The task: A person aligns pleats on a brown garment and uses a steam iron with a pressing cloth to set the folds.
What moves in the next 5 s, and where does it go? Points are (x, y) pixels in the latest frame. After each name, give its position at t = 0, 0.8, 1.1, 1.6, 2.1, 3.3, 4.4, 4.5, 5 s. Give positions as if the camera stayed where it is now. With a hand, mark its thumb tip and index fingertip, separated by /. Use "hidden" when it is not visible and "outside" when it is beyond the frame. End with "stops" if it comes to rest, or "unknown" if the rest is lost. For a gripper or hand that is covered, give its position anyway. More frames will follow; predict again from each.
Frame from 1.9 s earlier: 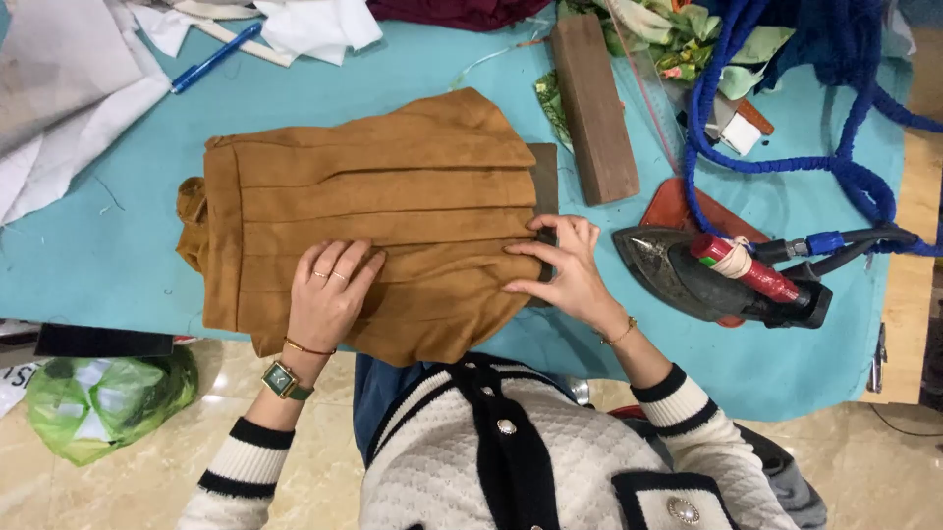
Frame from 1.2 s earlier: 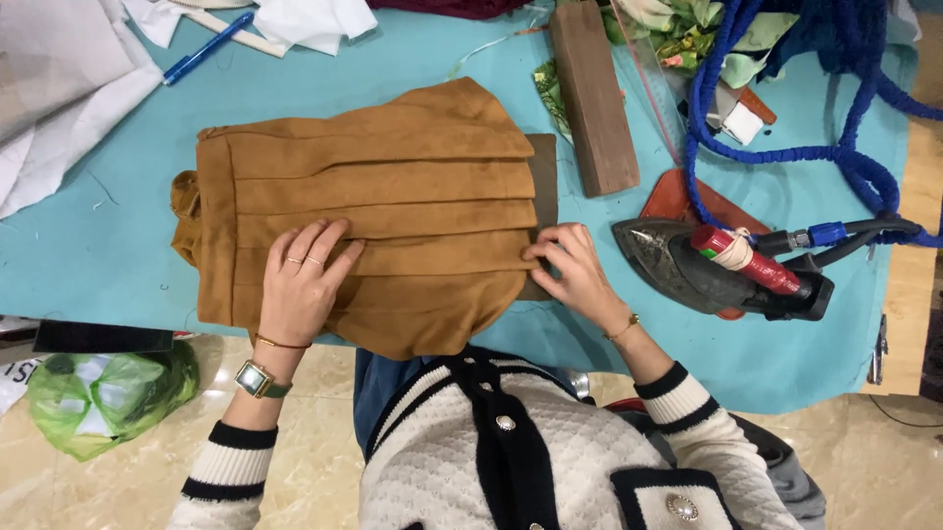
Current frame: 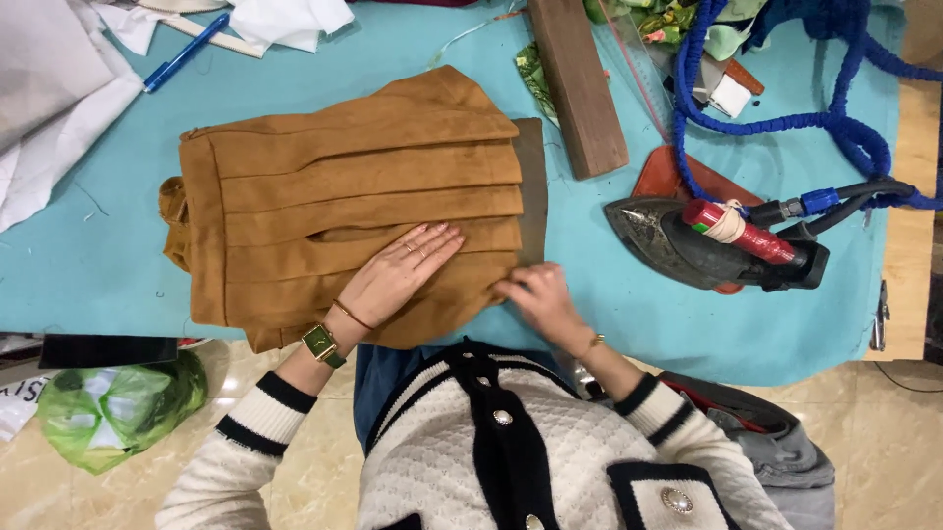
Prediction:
brown pleated garment: (354, 209) (352, 208) (353, 209) (356, 216) (351, 222) (361, 228) (346, 220) stops
left hand: (431, 265)/(461, 242) (489, 290)/(501, 253) (495, 297)/(499, 259) (363, 229)/(329, 183) (322, 236)/(328, 235) (220, 237)/(202, 243) (442, 197)/(411, 150) (439, 191)/(404, 144) (484, 186)/(487, 148)
right hand: (508, 288)/(494, 287) (516, 238)/(515, 233) (524, 235)/(532, 190) (463, 187)/(472, 138) (470, 190)/(477, 143) (467, 206)/(464, 162) (471, 199)/(479, 149) (474, 200)/(483, 150) (526, 177)/(520, 146)

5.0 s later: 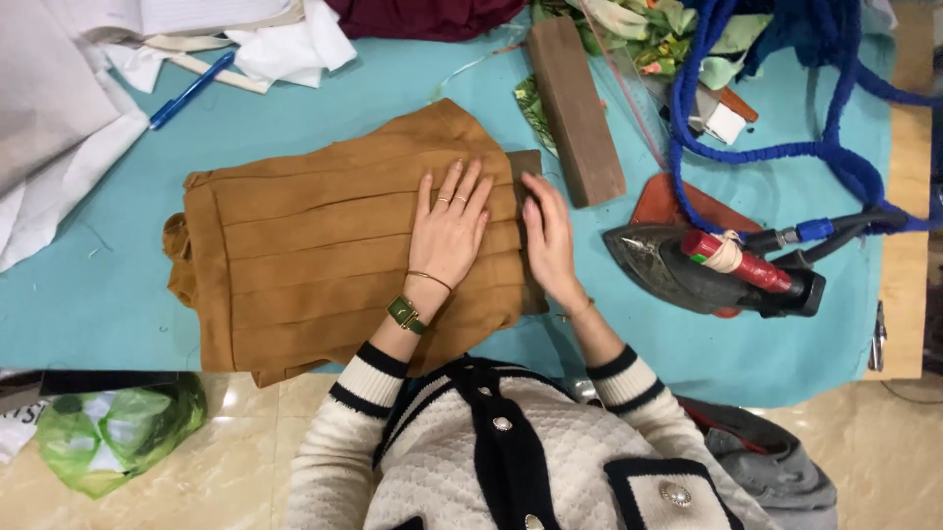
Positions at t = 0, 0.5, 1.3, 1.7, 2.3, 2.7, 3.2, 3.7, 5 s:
white pressing cloth: (59, 135) (59, 135) (59, 135) (59, 135) (59, 135) (59, 135) (59, 135) (2, 158) (430, 92)
left hand: (488, 214)/(491, 177) (487, 218)/(471, 173) (486, 211)/(484, 188) (480, 183)/(489, 169) (482, 215)/(490, 184) (362, 223)/(338, 183) (277, 229)/(261, 202) (91, 189)/(48, 179) (306, 92)/(317, 72)
right hand: (530, 205)/(523, 175) (503, 204)/(495, 171) (516, 213)/(513, 201) (506, 221)/(504, 215) (519, 207)/(515, 177) (476, 215)/(485, 165) (498, 217)/(503, 170) (519, 230)/(524, 178) (609, 24)/(615, 38)

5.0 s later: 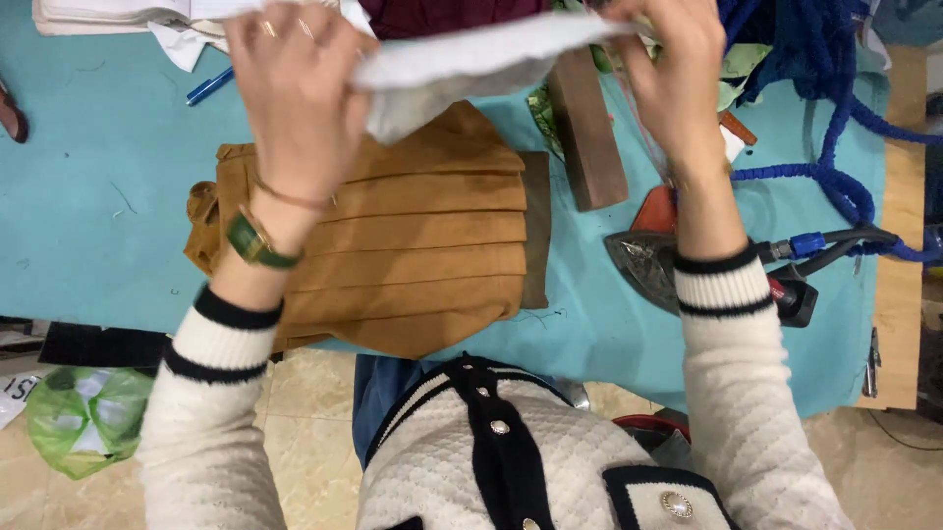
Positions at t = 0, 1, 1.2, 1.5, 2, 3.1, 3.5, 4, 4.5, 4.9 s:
white pressing cloth: (464, 66) (493, 215) (488, 211) (485, 218) (480, 223) (454, 220) stops
steam iron with red handle: (693, 280) (705, 276) (703, 277) (695, 280) (585, 192) (562, 185) (537, 215) (555, 235) (531, 188) (556, 264)
left hand: (348, 73)/(361, 54) (539, 212)/(511, 157) (548, 245)/(522, 185) (550, 260)/(526, 200) (527, 320)/(520, 267) (501, 350)/(503, 318) (495, 350)/(499, 331) (482, 357)/(489, 340) (478, 359)/(486, 344) (464, 362)/(479, 344)
right hand: (622, 34)/(626, 46) (681, 275)/(716, 230) (686, 279)/(719, 248) (683, 273)/(703, 246) (559, 154)/(591, 148) (541, 163)/(572, 143) (522, 205)/(547, 177) (539, 257)/(569, 218) (502, 183)/(534, 156) (534, 304)/(562, 265)

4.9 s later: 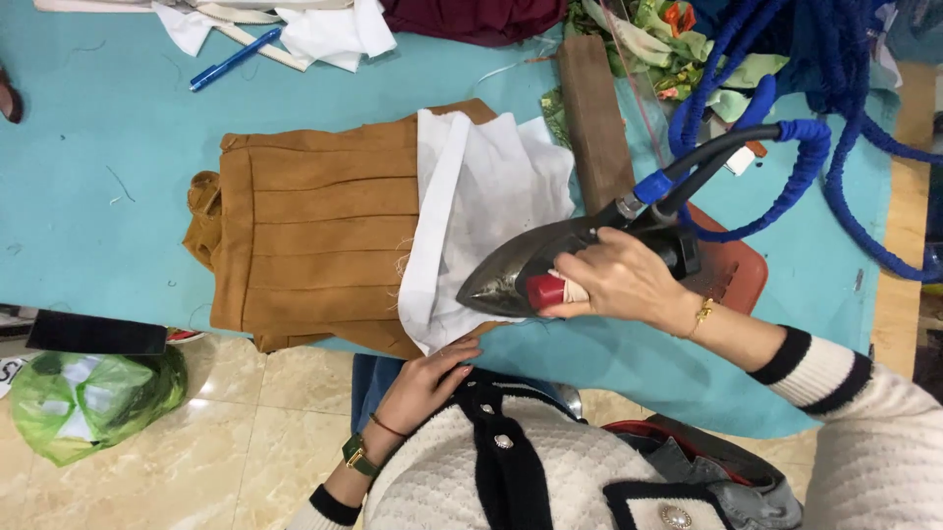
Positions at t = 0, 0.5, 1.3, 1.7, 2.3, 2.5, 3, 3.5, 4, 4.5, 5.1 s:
steam iron with red handle: (567, 272) (547, 167) (518, 232) (502, 176) (598, 283) (625, 282) (732, 286) stops
wooden clapper block: (597, 122) (597, 122) (597, 122) (597, 122) (597, 122) (597, 122) (597, 122) (597, 122) (578, 146) (500, 182) (530, 194)
left hand: (468, 367)/(484, 349) (468, 374)/(482, 353) (442, 386)/(453, 366) (447, 387)/(457, 367) (461, 378)/(474, 361) (474, 376)/(487, 359) (479, 373)/(494, 355) (480, 364)/(493, 349) (461, 257)/(454, 219) (461, 219)/(437, 170) (460, 219)/(437, 170)
right hand: (543, 313)/(573, 273) (504, 147)/(547, 119) (491, 251)/(510, 193) (473, 158)/(519, 133) (574, 326)/(612, 287) (605, 318)/(640, 282) (704, 278)/(736, 259) (619, 195)/(645, 155) (550, 183)/(577, 126) (487, 219)/(505, 165) (517, 216)/(546, 169)

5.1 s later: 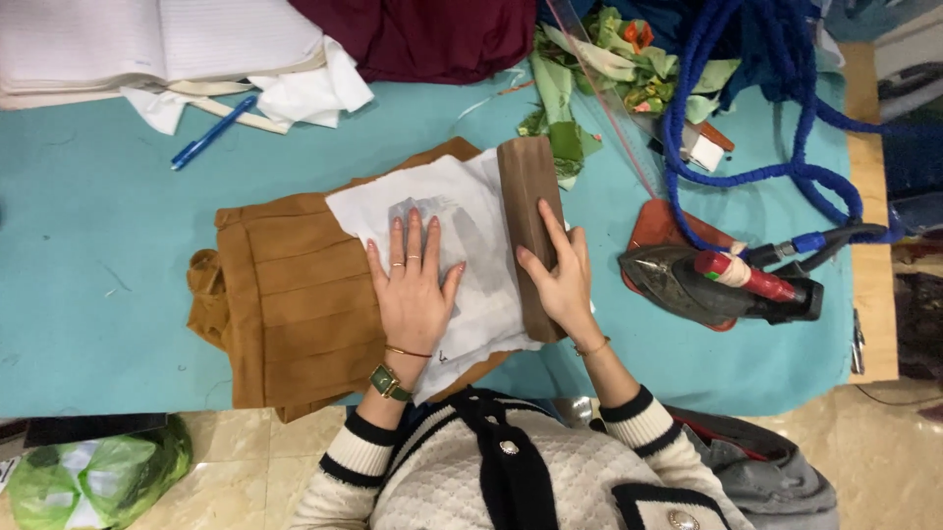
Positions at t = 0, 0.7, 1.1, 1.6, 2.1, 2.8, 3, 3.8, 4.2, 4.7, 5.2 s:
brown pleated garment: (336, 291) (336, 291) (336, 291) (336, 291) (336, 291) (336, 291) (336, 291) (385, 280) (384, 282) (376, 247) (376, 250)
white pressing cloth: (457, 265) (457, 265) (465, 265) (503, 272) (181, 142) (145, 201) stops
wooden clapper block: (536, 238) (580, 139) (573, 136) stops
gray-brown flat pressing board: hidden hidden hidden hidden (552, 255) (552, 255) (552, 255) (552, 255) (552, 255) (552, 255) (530, 299)
left hand: (466, 263)/(436, 219) (410, 242)/(360, 210) (373, 226)/(359, 227) (405, 183)/(401, 176) (28, 105)/outside (385, 260)/(375, 219) (352, 275)/(337, 237) (246, 330)/(247, 330) (222, 286)/(231, 290) (245, 167)/(242, 162) (313, 357)/(288, 360)
right hand: (520, 251)/(540, 202) (572, 141)/(588, 102) (578, 175)/(599, 138) (603, 273)/(615, 243) (571, 243)/(561, 208) (448, 258)/(449, 210) (497, 251)/(498, 225) (555, 301)/(555, 277) (524, 298)/(525, 285) (534, 174)/(540, 174) (537, 270)/(541, 266)

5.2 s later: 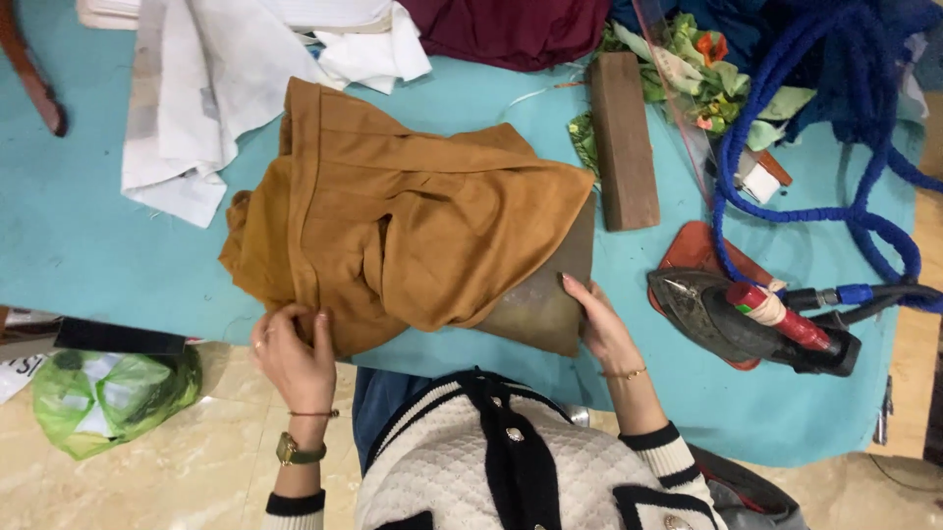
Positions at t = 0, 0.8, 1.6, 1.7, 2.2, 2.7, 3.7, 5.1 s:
brown pleated garment: (405, 218) (338, 185) (310, 192) (312, 227) (354, 254) (400, 238) (405, 251) (409, 246)
gray-brown flat pressing board: (548, 294) (534, 264) (533, 249) (541, 251) (534, 251) (529, 273) stops
left hand: (326, 313)/(302, 310) (185, 98)/(147, 85) (357, 340)/(365, 352) (417, 392)/(421, 400) (453, 274)/(447, 265) (312, 116)/(302, 101) (307, 167)/(307, 162) (281, 193)/(266, 186)
right hand: (560, 270)/(564, 268) (568, 245)/(537, 251) (577, 266)/(564, 265) (574, 271)/(566, 270) (555, 252)/(584, 230) (579, 168)/(584, 173) (541, 144)/(546, 153) (569, 179)/(564, 175)

